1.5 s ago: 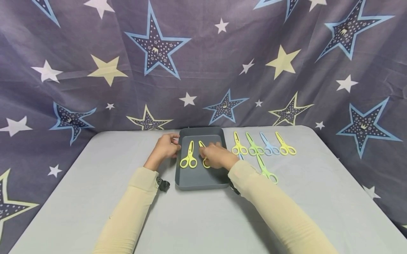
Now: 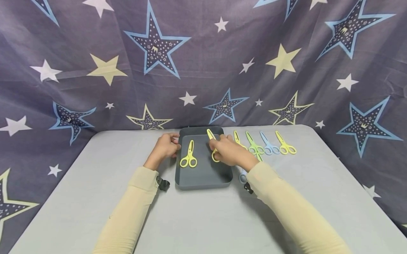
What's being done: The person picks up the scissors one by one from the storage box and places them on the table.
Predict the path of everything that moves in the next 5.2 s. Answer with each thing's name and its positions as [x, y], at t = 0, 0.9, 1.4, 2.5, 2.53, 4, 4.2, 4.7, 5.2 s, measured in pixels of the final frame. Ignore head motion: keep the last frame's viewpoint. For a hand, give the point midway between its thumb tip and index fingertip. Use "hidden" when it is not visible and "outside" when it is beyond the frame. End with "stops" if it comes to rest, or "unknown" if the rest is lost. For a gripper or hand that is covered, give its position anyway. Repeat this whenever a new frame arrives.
yellow scissors: [214, 147] [246, 146] [261, 152] [282, 167] [282, 167] [282, 170] stops
right hand: [209, 152] [239, 153] [252, 158] [275, 173] [276, 173] [273, 173] [271, 170] [256, 161] [234, 157]

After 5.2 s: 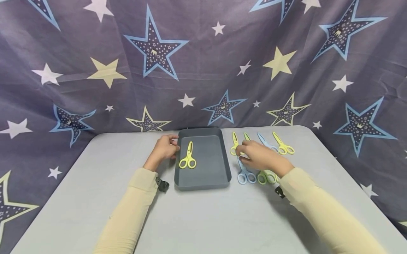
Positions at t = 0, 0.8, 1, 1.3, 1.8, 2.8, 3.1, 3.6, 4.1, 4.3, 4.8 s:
yellow scissors: [188, 157] [188, 157] [188, 157] [188, 157] [189, 156] [193, 158] [193, 158] [193, 158] [195, 161] stops
right hand: [233, 157] [200, 156] [194, 156] [187, 157] [182, 162] [192, 164] [188, 162] [187, 165] [190, 167] stops

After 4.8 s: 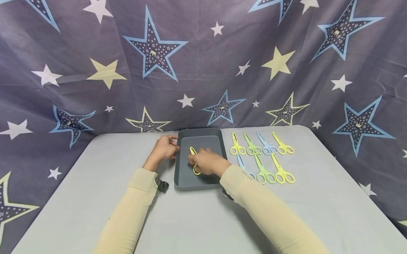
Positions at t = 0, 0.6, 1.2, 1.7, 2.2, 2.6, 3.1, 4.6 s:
yellow scissors: [196, 161] [196, 159] [202, 158] [214, 151] [233, 146] [247, 146] [273, 152] [299, 167]
right hand: [190, 167] [189, 164] [195, 164] [208, 158] [226, 154] [240, 154] [263, 159] [290, 172]

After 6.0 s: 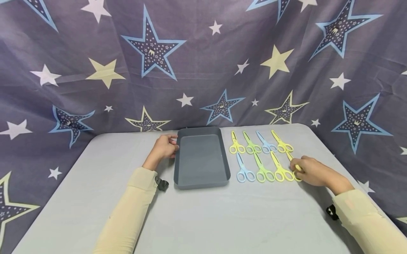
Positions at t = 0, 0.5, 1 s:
right hand: [287, 172] [283, 163] [265, 157]

